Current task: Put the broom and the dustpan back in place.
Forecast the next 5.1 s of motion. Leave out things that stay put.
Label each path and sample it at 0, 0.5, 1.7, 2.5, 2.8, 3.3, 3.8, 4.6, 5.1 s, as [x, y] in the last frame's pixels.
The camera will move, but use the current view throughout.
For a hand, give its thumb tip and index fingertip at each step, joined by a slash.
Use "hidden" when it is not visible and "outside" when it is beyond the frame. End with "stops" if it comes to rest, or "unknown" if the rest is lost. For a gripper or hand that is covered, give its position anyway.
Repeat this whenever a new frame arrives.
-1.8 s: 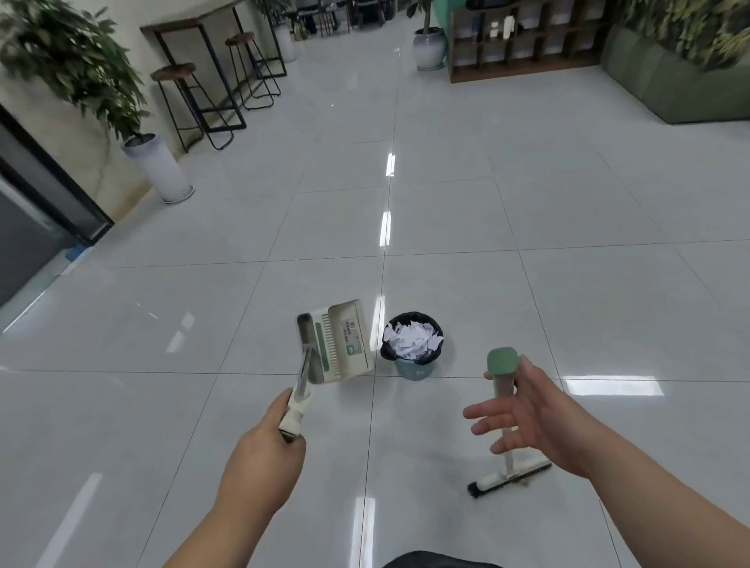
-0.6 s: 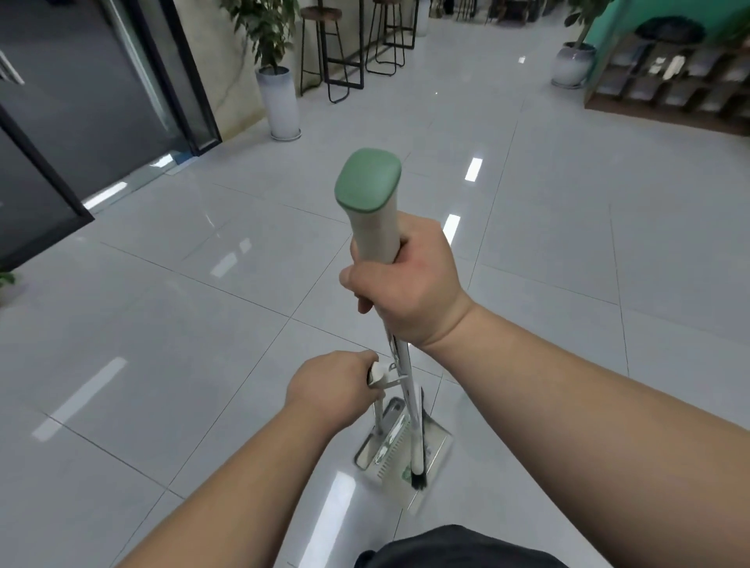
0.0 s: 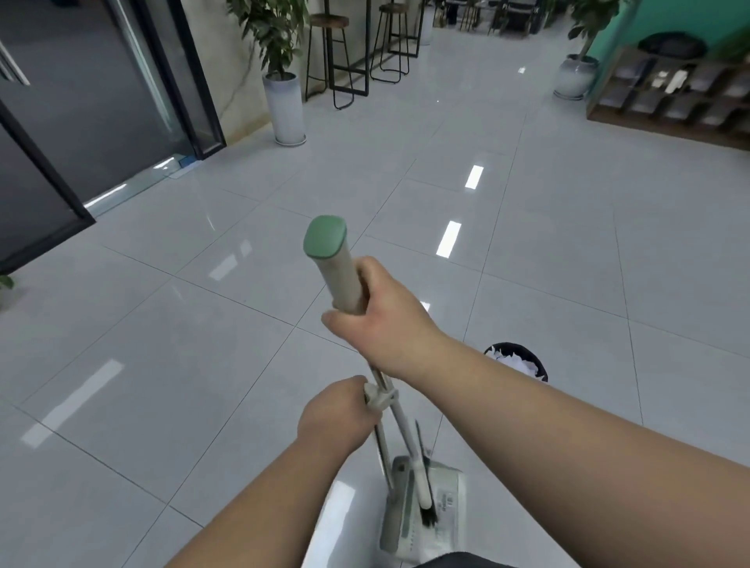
broom with green-capped handle: [389, 392] [330, 385] [340, 420] stops
long-handled dustpan: [420, 506] [352, 460] [359, 439] stops
small trash can with black liner, full of paper: [517, 363] [517, 363] [517, 363] [517, 363] [517, 363] [512, 369] [519, 298] [443, 210] [461, 233]
left hand: [381, 400]/[366, 404] [326, 408]/[326, 410] [433, 414]/[417, 401] [515, 382]/[503, 383] [502, 381]/[487, 377] [493, 383]/[490, 375] [500, 315]/[493, 307] [429, 230]/[417, 225] [445, 254]/[436, 246]
right hand: [325, 312]/[336, 288] [410, 366]/[412, 352] [511, 389]/[509, 392] [575, 377]/[571, 381] [550, 390]/[549, 395] [531, 391]/[532, 391] [551, 317]/[544, 314] [482, 213]/[483, 216] [499, 240]/[499, 244]

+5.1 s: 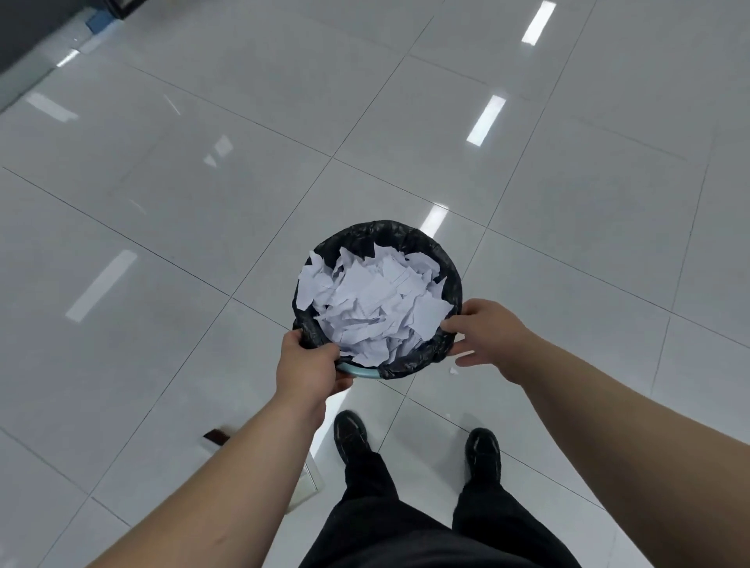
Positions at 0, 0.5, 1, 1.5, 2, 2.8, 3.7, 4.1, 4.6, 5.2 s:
broom with green-capped handle: [216, 439] [216, 439] [216, 439] [216, 439] [216, 439] [149, 478] [398, 392] [556, 457] [538, 416] [572, 468]
long-handled dustpan: [300, 483] [300, 483] [300, 483] [300, 483] [300, 483] [250, 514] [289, 564] [372, 549] [429, 485] [425, 492]
small trash can with black liner, full of paper: [377, 300] [398, 361] [393, 387] [396, 367] [397, 374] stops
left hand: [332, 353]/[319, 333] [387, 415]/[368, 404] [390, 431]/[376, 425] [398, 405]/[380, 401] [344, 478]/[326, 470] outside outside outside outside outside
right hand: [445, 327]/[447, 327] [501, 356]/[495, 358] [479, 409]/[475, 412] [453, 408]/[450, 412] [416, 434]/[417, 439] outside outside outside outside outside

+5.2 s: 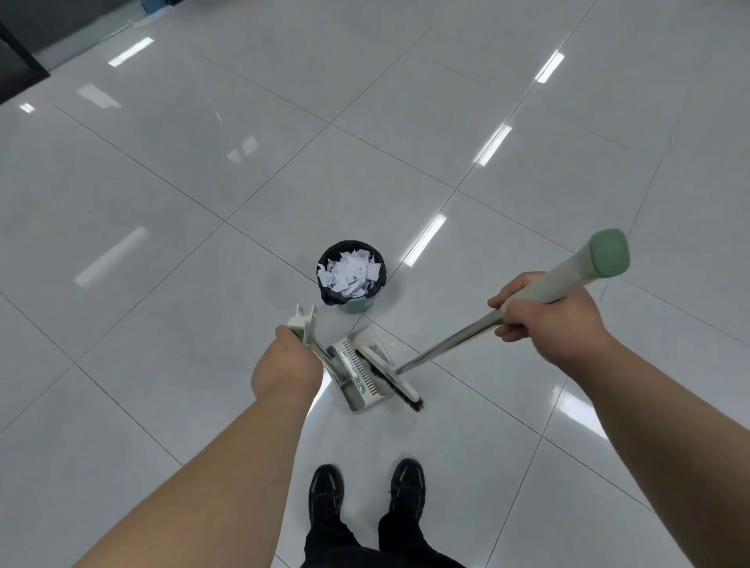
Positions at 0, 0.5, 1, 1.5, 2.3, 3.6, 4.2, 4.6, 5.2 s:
broom with green-capped handle: [475, 329] [472, 328] [451, 344] [436, 343] [409, 365] [438, 358] [382, 338] [219, 293] [101, 338]
long-handled dustpan: [361, 371] [359, 380] [347, 393] [337, 382] [282, 258] [334, 271] [234, 258] [243, 396] [287, 404]
left hand: [298, 349]/[292, 344] [274, 370]/[261, 367] [274, 375]/[269, 379] [203, 423]/[205, 415] [104, 394]/[120, 345] [257, 422]/[277, 367] outside [18, 424]/outside outside
right hand: [513, 310]/[500, 309] [494, 331]/[483, 322] [478, 337]/[462, 337] [421, 327]/[433, 338] [391, 335]/[398, 346] [449, 339]/[462, 349] [326, 310]/[341, 321] outside outside

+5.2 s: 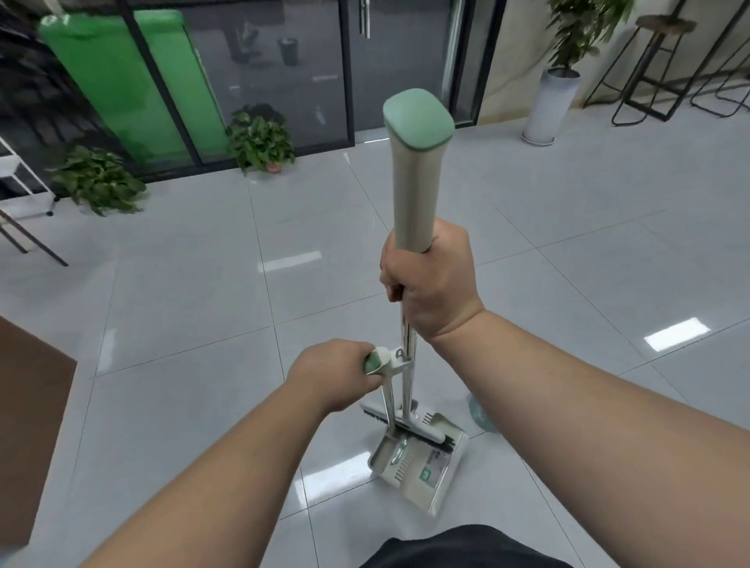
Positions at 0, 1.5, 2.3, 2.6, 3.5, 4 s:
broom with green-capped handle: [409, 334] [220, 440] stops
long-handled dustpan: [417, 460] [359, 414] stops
small trash can with black liner, full of paper: [480, 412] [480, 412] [480, 412] [480, 412] [512, 371] [502, 210]
left hand: [384, 368]/[361, 372] [333, 386]/[311, 352] [500, 385]/[478, 374] [517, 399]/[491, 393] [491, 381]/[490, 376] [475, 224]/[476, 214]
right hand: [386, 275]/[393, 277] [395, 351]/[395, 344] [564, 392]/[559, 392] [567, 396]/[565, 399] [544, 391]/[540, 391] [546, 225]/[539, 223]

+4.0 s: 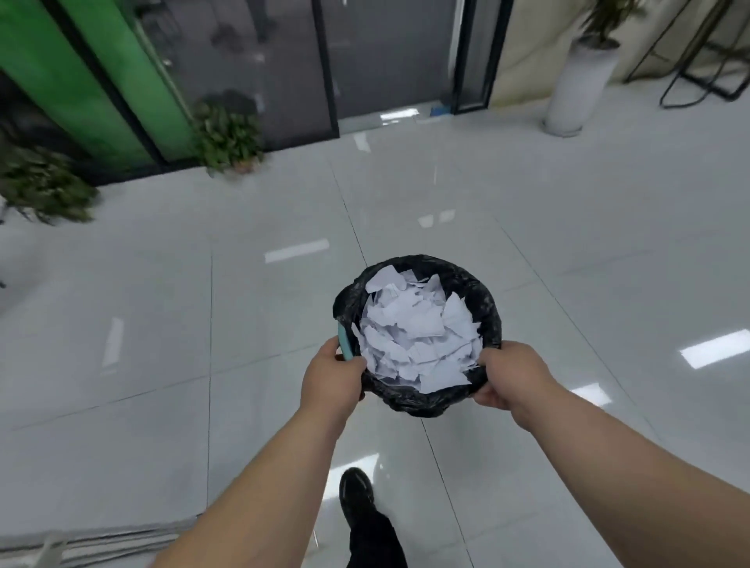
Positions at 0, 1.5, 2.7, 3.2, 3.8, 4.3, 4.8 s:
small trash can with black liner, full of paper: [417, 334] [73, 77] [121, 102] [156, 144] [156, 140] [110, 69] hidden
left hand: [361, 365]/[367, 345] [53, 101]/[51, 94] [109, 115]/[107, 114] [145, 155]/[144, 155] [147, 148]/[145, 153] [108, 53]/[112, 63] outside
right hand: [491, 368]/[476, 364] [119, 80]/[114, 83] [145, 107]/[146, 107] [178, 149]/[180, 150] [180, 144]/[186, 146] [145, 54]/[157, 61] outside

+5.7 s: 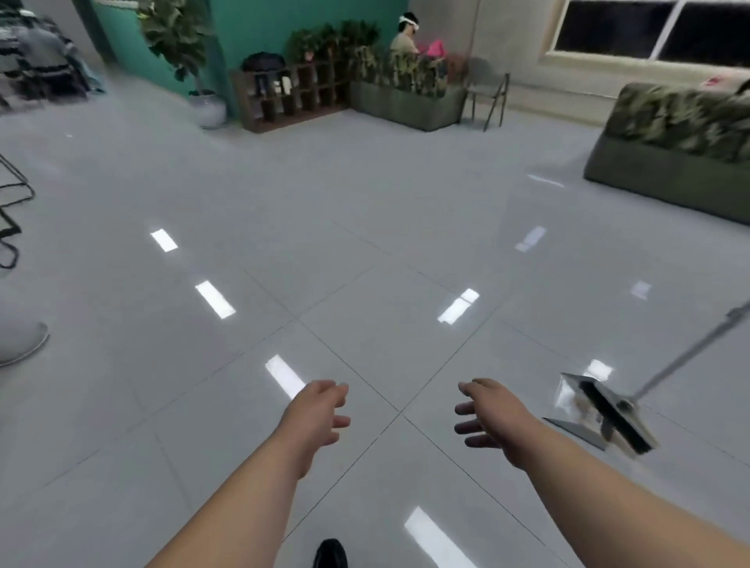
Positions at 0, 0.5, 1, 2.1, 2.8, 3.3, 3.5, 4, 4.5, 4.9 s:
broom with green-capped handle: [686, 357] [686, 357] [686, 357] [686, 357] outside outside outside hidden hidden hidden
long-handled dustpan: [589, 412] [589, 412] [589, 412] [589, 412] [682, 444] outside outside outside outside outside
left hand: [342, 385]/[342, 388] [473, 292]/[470, 297] [658, 262]/[652, 268] [734, 262]/[724, 267] outside outside outside unknown
right hand: [462, 385]/[463, 385] [552, 328]/[562, 335] outside outside outside outside outside unknown

